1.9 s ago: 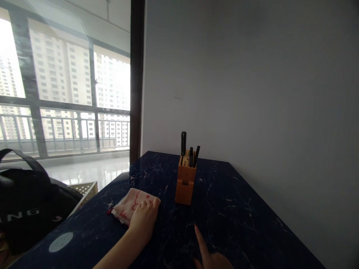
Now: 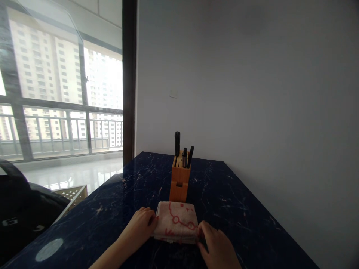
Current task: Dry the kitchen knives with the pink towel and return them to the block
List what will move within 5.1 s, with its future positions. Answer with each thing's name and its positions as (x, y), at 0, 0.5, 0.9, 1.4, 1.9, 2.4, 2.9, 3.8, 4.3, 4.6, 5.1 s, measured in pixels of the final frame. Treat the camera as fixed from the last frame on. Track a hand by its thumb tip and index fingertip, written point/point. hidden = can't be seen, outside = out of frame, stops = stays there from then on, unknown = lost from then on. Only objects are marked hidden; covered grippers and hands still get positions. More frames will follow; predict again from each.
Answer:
pink patterned towel: (176, 222) (177, 221) (179, 222) (182, 223) (182, 223) (189, 217) (198, 211) stops
wooden knife block: (180, 180) (180, 180) (180, 180) (180, 180) (185, 179) (197, 177) stops
black-handled cleaver: (177, 154) (177, 154) (177, 154) (177, 154) (181, 154) (193, 154) (196, 154) (196, 153) (195, 152) (198, 136) (179, 140)
left hand: (157, 215)/(154, 226) (156, 214)/(158, 218) (159, 219)/(163, 219) (174, 195)/(169, 182) (183, 190)/(179, 186) (197, 187)/(190, 184) (197, 186)/(188, 178) (169, 214)/(163, 225) (166, 216)/(163, 228) (168, 219)/(164, 230) (179, 221)/(172, 237)
right hand: (206, 242)/(198, 237) (207, 242)/(201, 237) (210, 243)/(202, 236) (217, 242)/(207, 233) (206, 234)/(206, 224) (209, 222)/(203, 224) (218, 218)/(211, 219) (204, 136)/(204, 132) (195, 139)/(198, 141) (201, 111)/(204, 115) (217, 124)/(214, 123)

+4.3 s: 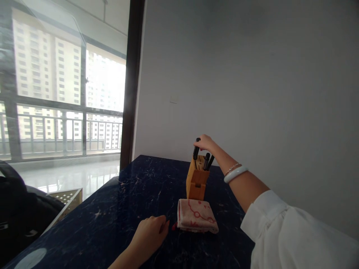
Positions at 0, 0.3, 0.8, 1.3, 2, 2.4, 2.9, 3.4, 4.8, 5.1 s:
pink patterned towel: (197, 216) (197, 216) (197, 216) (197, 216) (192, 215) (193, 214) (202, 215) (207, 215) (220, 223) (223, 221)
black-handled cleaver: (195, 158) (199, 143) (187, 148) (163, 197) (150, 204) (155, 196) (156, 193) (157, 195) (162, 202) (161, 203)
left hand: (167, 221)/(163, 233) (168, 223)/(164, 235) (180, 225)/(173, 241) (173, 214)/(182, 207) (163, 210)/(166, 209) (163, 210)/(164, 217) (162, 211)/(160, 220) (164, 212)/(160, 219) (167, 217)/(164, 224) (167, 220)/(163, 225)
right hand: (195, 145)/(198, 147) (202, 119)/(204, 122) (219, 134)/(216, 133) (200, 205)/(197, 204) (196, 219)/(192, 211) (194, 222)/(193, 222) (220, 206)/(219, 209) (232, 210)/(231, 214) (233, 212)/(236, 209) (201, 222)/(203, 219)

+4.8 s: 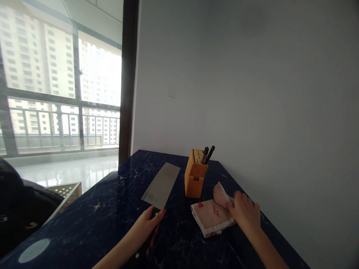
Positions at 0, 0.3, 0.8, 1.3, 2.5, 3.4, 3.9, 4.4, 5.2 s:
pink patterned towel: (217, 213) (220, 211) (220, 219) (228, 224) (219, 223) (213, 217) (221, 224) (213, 221) (210, 219)
black-handled cleaver: (160, 194) (160, 194) (158, 197) (165, 212) (170, 211) stops
left hand: (165, 208)/(162, 214) (165, 210)/(162, 215) (152, 220)/(153, 217) (148, 241)/(152, 238) (164, 233)/(158, 224) (164, 228)/(158, 226) stops
right hand: (229, 203)/(232, 199) (198, 212)/(200, 209) (223, 240)/(219, 245) (230, 211)/(222, 199) (184, 209)/(183, 207) (217, 231)/(211, 233) (191, 209)/(186, 200) (187, 198)/(181, 191) (183, 199)/(176, 196)

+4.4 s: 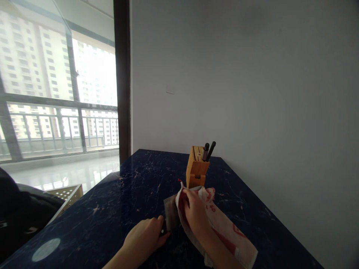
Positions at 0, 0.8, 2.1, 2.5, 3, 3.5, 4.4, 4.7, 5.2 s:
pink patterned towel: (217, 223) (214, 222) (211, 227) (212, 227) (214, 228) (213, 228) (212, 227) (215, 227) (216, 226)
right hand: (188, 199)/(182, 191) (184, 200)/(177, 197) (177, 206)/(170, 205) (178, 206)/(171, 205) (182, 205)/(174, 204) (180, 204)/(172, 202) (180, 205)/(174, 203) (184, 204)/(177, 203) (185, 206)/(179, 203)

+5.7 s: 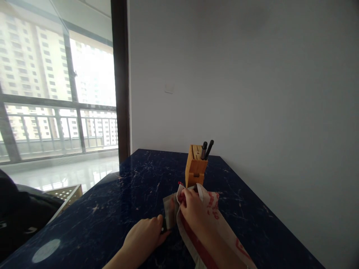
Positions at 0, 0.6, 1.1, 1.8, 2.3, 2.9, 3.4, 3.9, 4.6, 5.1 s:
pink patterned towel: (215, 223) (214, 224) (214, 224) (209, 219) (208, 215) (208, 218) (212, 219) (210, 218) (210, 213) (207, 216)

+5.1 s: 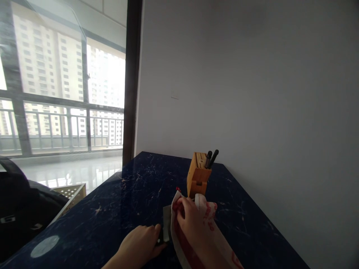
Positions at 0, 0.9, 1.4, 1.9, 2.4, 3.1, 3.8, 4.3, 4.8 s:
pink patterned towel: (209, 229) (214, 234) (212, 235) (208, 230) (207, 235) (212, 237) (211, 239) (211, 237) (218, 240)
black-handled cleaver: (167, 223) (171, 222) (169, 222) (168, 222) (165, 238) (170, 224) (168, 224) (170, 225) (177, 222)
right hand: (183, 209)/(177, 206) (187, 210)/(182, 205) (184, 214)/(179, 210) (183, 211)/(177, 206) (179, 213)/(174, 210) (185, 218)/(178, 209) (182, 216)/(174, 207) (185, 209)/(177, 203) (210, 202)/(205, 197)

